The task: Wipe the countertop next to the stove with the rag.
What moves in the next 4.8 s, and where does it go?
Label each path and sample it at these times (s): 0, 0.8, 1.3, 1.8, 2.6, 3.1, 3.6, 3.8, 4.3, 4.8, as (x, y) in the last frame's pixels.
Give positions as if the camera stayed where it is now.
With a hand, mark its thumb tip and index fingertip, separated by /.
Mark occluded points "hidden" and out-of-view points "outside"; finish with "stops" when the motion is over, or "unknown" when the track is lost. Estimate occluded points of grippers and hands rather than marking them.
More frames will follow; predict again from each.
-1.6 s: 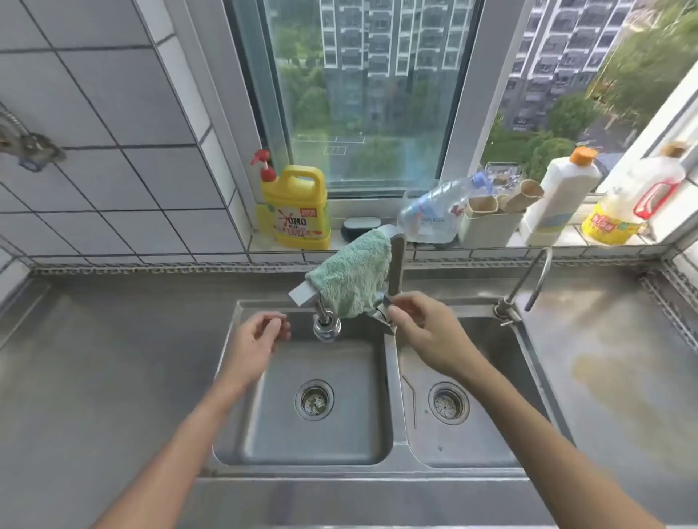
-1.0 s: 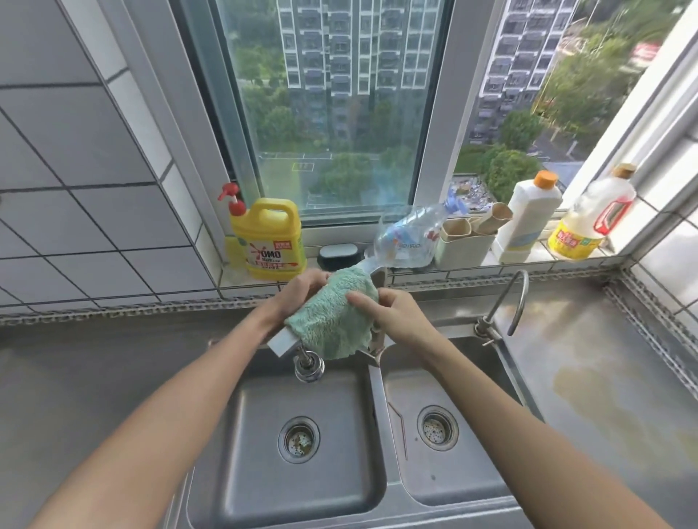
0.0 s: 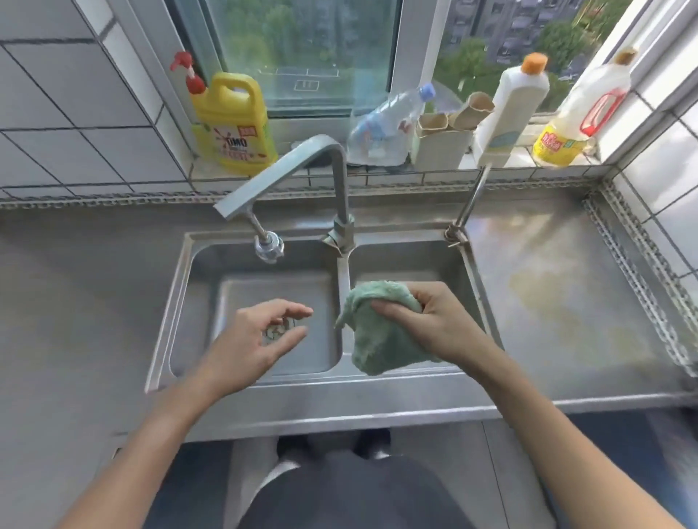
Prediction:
green cleaning rag: (382, 325) outside outside outside outside outside outside outside outside outside
left hand: (304, 332)/(313, 317) (299, 441)/(311, 439) outside outside outside outside outside outside outside outside
right hand: (375, 304)/(368, 308) outside outside outside outside outside outside outside outside outside

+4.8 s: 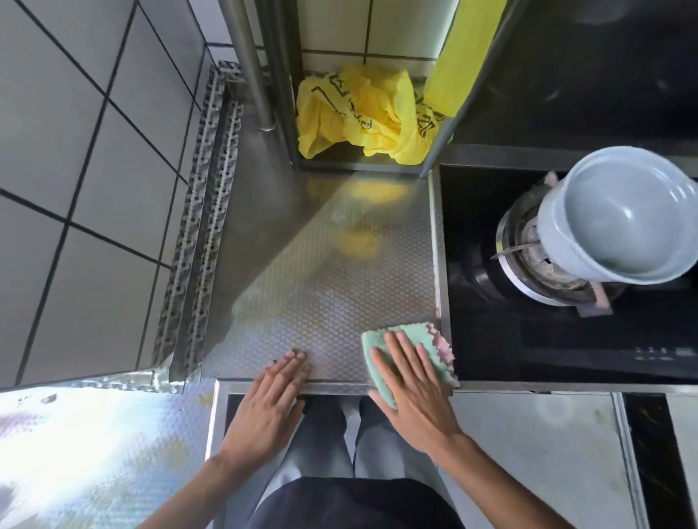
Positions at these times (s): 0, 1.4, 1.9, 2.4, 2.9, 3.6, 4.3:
green cleaning rag: (408, 358) (348, 292) (335, 283) (332, 275) (351, 295) (396, 252) (350, 222)
left hand: (300, 400)/(306, 365) (252, 384)/(245, 355) (253, 385)/(245, 355) (238, 374)/(234, 348) (243, 366)/(234, 336) (265, 333)/(246, 309) (263, 300)/(227, 283)
right hand: (374, 389)/(379, 346) (313, 311)/(324, 279) (301, 301)/(311, 271) (304, 297)/(306, 266) (342, 325)/(327, 298) (363, 262)/(372, 236) (320, 240)/(322, 215)

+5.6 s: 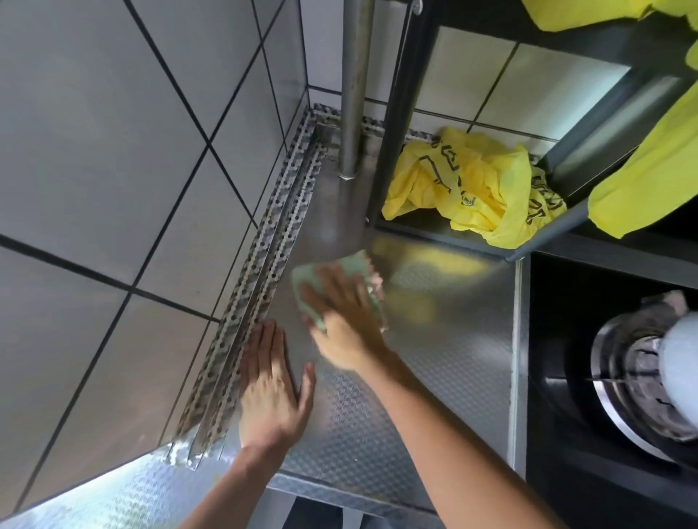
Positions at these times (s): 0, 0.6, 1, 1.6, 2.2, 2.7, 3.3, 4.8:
green cleaning rag: (338, 291) (319, 280) (474, 294) (492, 300) (413, 298) (324, 261) (369, 297) (408, 415)
left hand: (308, 363)/(272, 329) (307, 362)/(271, 330) (306, 364)/(272, 330) (346, 324)/(330, 290) (303, 331)/(291, 304) (298, 336)/(288, 301) (298, 336)/(287, 306) (358, 475)/(327, 446)
right hand: (313, 318)/(309, 285) (285, 296)/(285, 273) (442, 297)/(452, 275) (464, 312)/(467, 287) (398, 325)/(389, 296) (299, 290)/(294, 258) (336, 318)/(337, 291) (412, 462)/(381, 433)

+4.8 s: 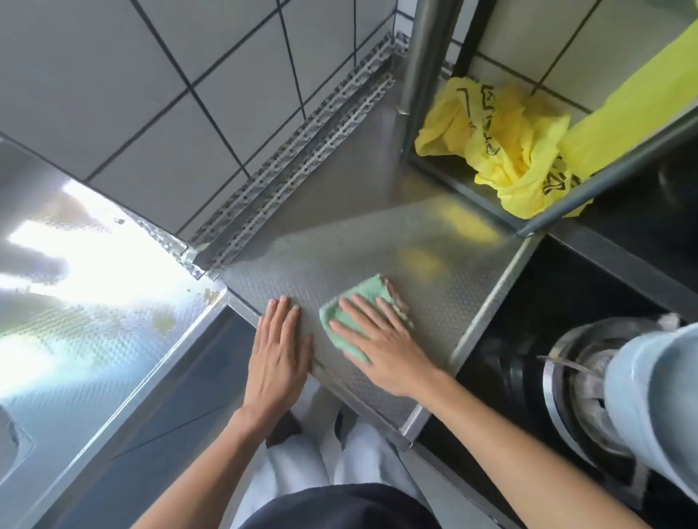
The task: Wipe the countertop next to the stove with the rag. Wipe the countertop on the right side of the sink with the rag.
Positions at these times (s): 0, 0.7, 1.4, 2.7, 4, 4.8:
green cleaning rag: (364, 314) (319, 283) (177, 337) (130, 362) (108, 315) (100, 265)
left hand: (305, 336)/(293, 309) (291, 321)/(286, 296) (120, 446)/(102, 416) (53, 445)/(45, 423) (34, 431)/(15, 416) (36, 408)/(9, 397)
right hand: (351, 348)/(337, 317) (308, 316)/(293, 285) (161, 371)/(153, 343) (144, 389)/(110, 375) (114, 344)/(91, 328) (82, 290)/(86, 261)

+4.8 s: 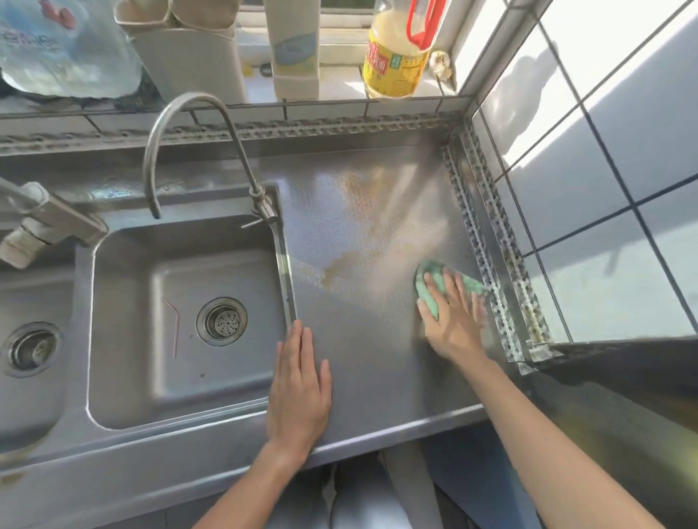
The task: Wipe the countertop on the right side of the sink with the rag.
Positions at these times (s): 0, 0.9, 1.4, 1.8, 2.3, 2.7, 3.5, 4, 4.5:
green cleaning rag: (449, 290) (356, 304) (422, 255) (447, 230) (438, 206) (374, 226) (429, 178) (410, 277) (396, 314)
left hand: (321, 362)/(301, 331) (317, 358)/(301, 330) (333, 295)/(316, 270) (323, 266)/(307, 246) (325, 266)/(306, 244) (324, 267)/(306, 245) (323, 267)/(305, 244) (325, 265)/(307, 244) (355, 367)/(341, 334)
right hand: (421, 298)/(429, 271) (337, 333)/(327, 303) (393, 265)/(401, 234) (423, 243)/(428, 215) (419, 220)/(417, 194) (365, 250)/(350, 224) (407, 188)/(409, 170) (400, 302)/(387, 275) (389, 348)/(368, 317)

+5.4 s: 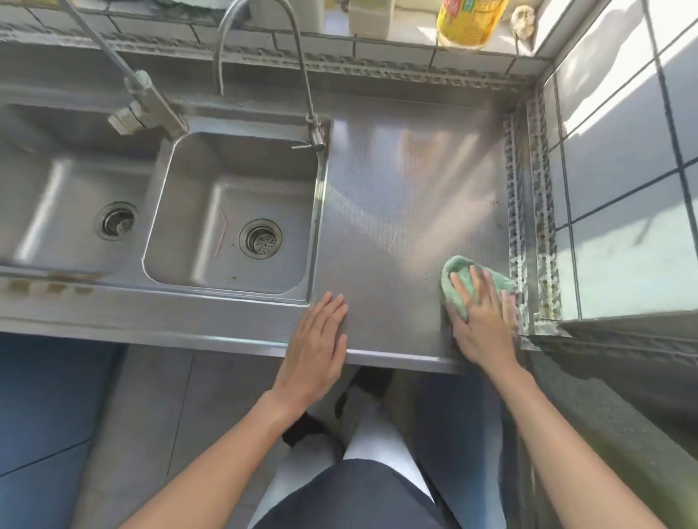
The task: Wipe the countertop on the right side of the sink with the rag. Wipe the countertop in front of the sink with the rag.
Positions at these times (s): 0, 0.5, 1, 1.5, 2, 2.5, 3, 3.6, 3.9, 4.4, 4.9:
green cleaning rag: (478, 288) (373, 341) (244, 333) (227, 311) (276, 309) (225, 314) (129, 311) (145, 299) (82, 308) (74, 279) (114, 281)
left hand: (340, 335)/(341, 306) (281, 395)/(279, 351) (188, 372)/(165, 336) (176, 366)/(168, 337) (161, 349)/(148, 321) (163, 358)/(148, 322) (95, 378)/(84, 337) (88, 382)/(69, 335) (56, 377)/(57, 340) (21, 357)/outside (25, 357)/outside
right hand: (449, 300)/(454, 275) (360, 370)/(352, 336) (227, 368)/(213, 334) (198, 336)/(196, 303) (272, 341)/(248, 312) (222, 349)/(200, 322) (93, 333)/(101, 298) (107, 306)/(129, 277) (62, 339)/(64, 308) (34, 296)/(50, 273) (99, 308)/(101, 287)

